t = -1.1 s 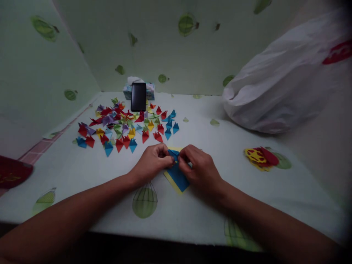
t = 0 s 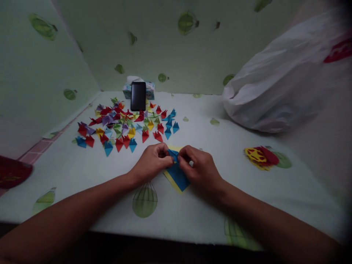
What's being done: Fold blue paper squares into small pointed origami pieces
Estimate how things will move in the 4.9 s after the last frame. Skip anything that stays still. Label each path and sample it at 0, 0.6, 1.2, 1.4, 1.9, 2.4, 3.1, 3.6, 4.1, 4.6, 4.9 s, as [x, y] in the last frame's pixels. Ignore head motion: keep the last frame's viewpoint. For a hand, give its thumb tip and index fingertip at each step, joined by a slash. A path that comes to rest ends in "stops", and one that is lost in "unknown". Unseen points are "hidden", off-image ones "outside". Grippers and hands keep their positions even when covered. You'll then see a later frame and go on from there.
left hand: [176, 160]/[171, 159] [175, 160]/[171, 159] [174, 160]/[171, 159] [175, 160]/[171, 158] [171, 158]/[172, 153] [171, 156]/[173, 156] [172, 155]/[175, 155] [175, 155]/[175, 154] [173, 152]/[172, 148] [172, 152]/[173, 150] [175, 153]/[174, 147]
right hand: [181, 157]/[181, 162] [181, 158]/[179, 161] [181, 159]/[181, 162] [182, 158]/[181, 161] [181, 158]/[180, 162] [178, 160]/[178, 160] [179, 157]/[181, 155] [179, 156]/[181, 154] [175, 154]/[177, 156] [178, 154]/[176, 153] [177, 152]/[179, 158]

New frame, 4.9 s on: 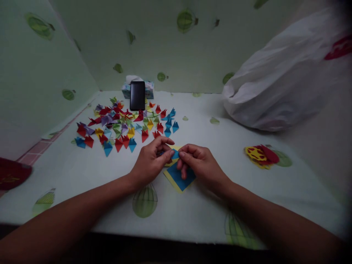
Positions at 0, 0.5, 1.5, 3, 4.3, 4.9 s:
left hand: [175, 152]/[173, 146] [178, 158]/[173, 151] [171, 154]/[173, 154] [176, 152]/[174, 143] [176, 152]/[176, 152] [176, 152]/[175, 154]

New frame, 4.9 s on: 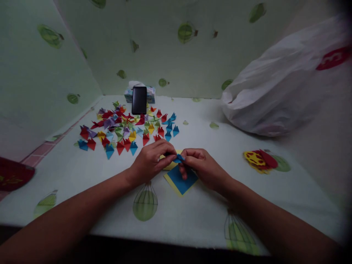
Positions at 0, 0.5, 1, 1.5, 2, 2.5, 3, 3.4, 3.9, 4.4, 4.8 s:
left hand: [176, 156]/[175, 157] [176, 155]/[171, 155] [175, 156]/[173, 157] [175, 155]/[173, 157] [172, 155]/[172, 160] [171, 156]/[172, 162] [179, 164]/[178, 154] [174, 158]/[176, 155] stops
right hand: [179, 160]/[183, 166] [176, 158]/[179, 160] [177, 159]/[178, 157] [180, 156]/[181, 153] [182, 152]/[186, 156] [179, 154]/[182, 156] [181, 157]/[186, 157] [179, 158]/[186, 159] [178, 158]/[182, 157] stops

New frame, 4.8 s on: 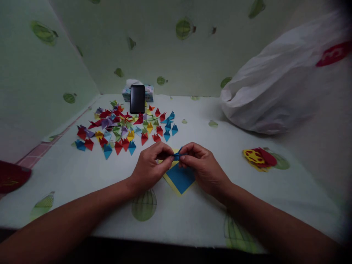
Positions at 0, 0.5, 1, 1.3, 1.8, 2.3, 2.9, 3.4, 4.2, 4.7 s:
left hand: [172, 157]/[172, 158] [171, 158]/[175, 162] [174, 161]/[178, 163] [177, 163]/[178, 159] [174, 159]/[177, 159] [172, 161]/[174, 159] [172, 160]/[173, 158] [173, 159]/[173, 157] [176, 157]/[172, 153] [173, 157]/[172, 149]
right hand: [179, 158]/[181, 154] [181, 158]/[183, 154] [184, 158]/[186, 155] [182, 159]/[184, 156] [180, 159]/[182, 156] [178, 159]/[179, 155] [177, 156]/[178, 158] [181, 153]/[182, 158] [181, 152]/[184, 157] [176, 155]/[181, 161]

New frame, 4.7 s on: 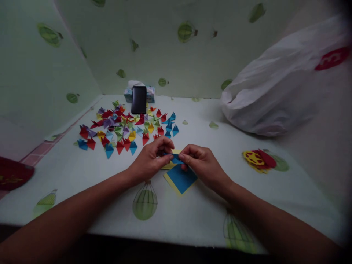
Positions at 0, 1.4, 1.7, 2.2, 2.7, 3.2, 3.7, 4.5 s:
left hand: [174, 157]/[173, 150] [176, 155]/[169, 147] [173, 148]/[167, 145] [177, 154]/[170, 153] [176, 155]/[171, 149] [176, 156]/[173, 152] [176, 154]/[176, 155] [176, 154]/[170, 147]
right hand: [177, 155]/[182, 162] [175, 156]/[182, 162] [177, 154]/[183, 160] [177, 155]/[182, 154] [178, 154]/[181, 151] [176, 156]/[180, 153] [179, 156]/[179, 155] [176, 155]/[179, 163]

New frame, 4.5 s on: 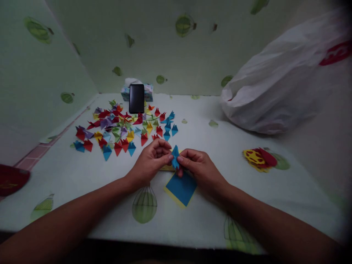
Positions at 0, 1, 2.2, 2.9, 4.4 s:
left hand: [175, 156]/[169, 149] [177, 158]/[172, 159] [176, 158]/[172, 155] [174, 154]/[176, 154] [176, 160]/[174, 160]

